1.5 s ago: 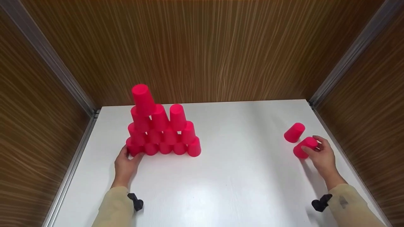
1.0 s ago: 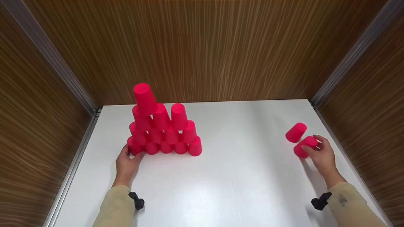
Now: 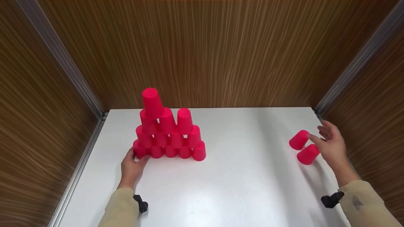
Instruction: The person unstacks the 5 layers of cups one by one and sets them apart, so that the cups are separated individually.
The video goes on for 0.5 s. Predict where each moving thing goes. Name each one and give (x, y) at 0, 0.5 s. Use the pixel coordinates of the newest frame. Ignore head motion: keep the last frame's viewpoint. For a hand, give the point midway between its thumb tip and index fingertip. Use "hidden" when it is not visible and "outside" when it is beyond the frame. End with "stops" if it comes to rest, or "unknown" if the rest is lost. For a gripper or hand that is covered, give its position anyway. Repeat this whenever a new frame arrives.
right hand: (318, 125) (289, 105)

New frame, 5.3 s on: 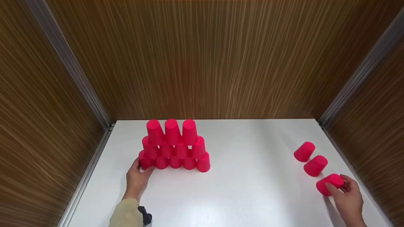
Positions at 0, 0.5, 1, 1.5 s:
right hand: (339, 176) (341, 176) (345, 156) (306, 124)

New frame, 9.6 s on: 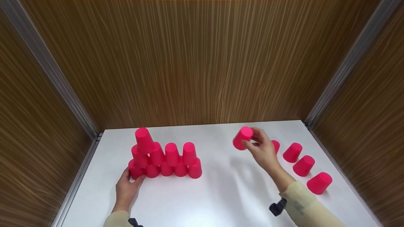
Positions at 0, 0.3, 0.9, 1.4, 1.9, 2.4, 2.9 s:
red plastic cup: hidden (259, 147) (277, 158) (281, 163) stops

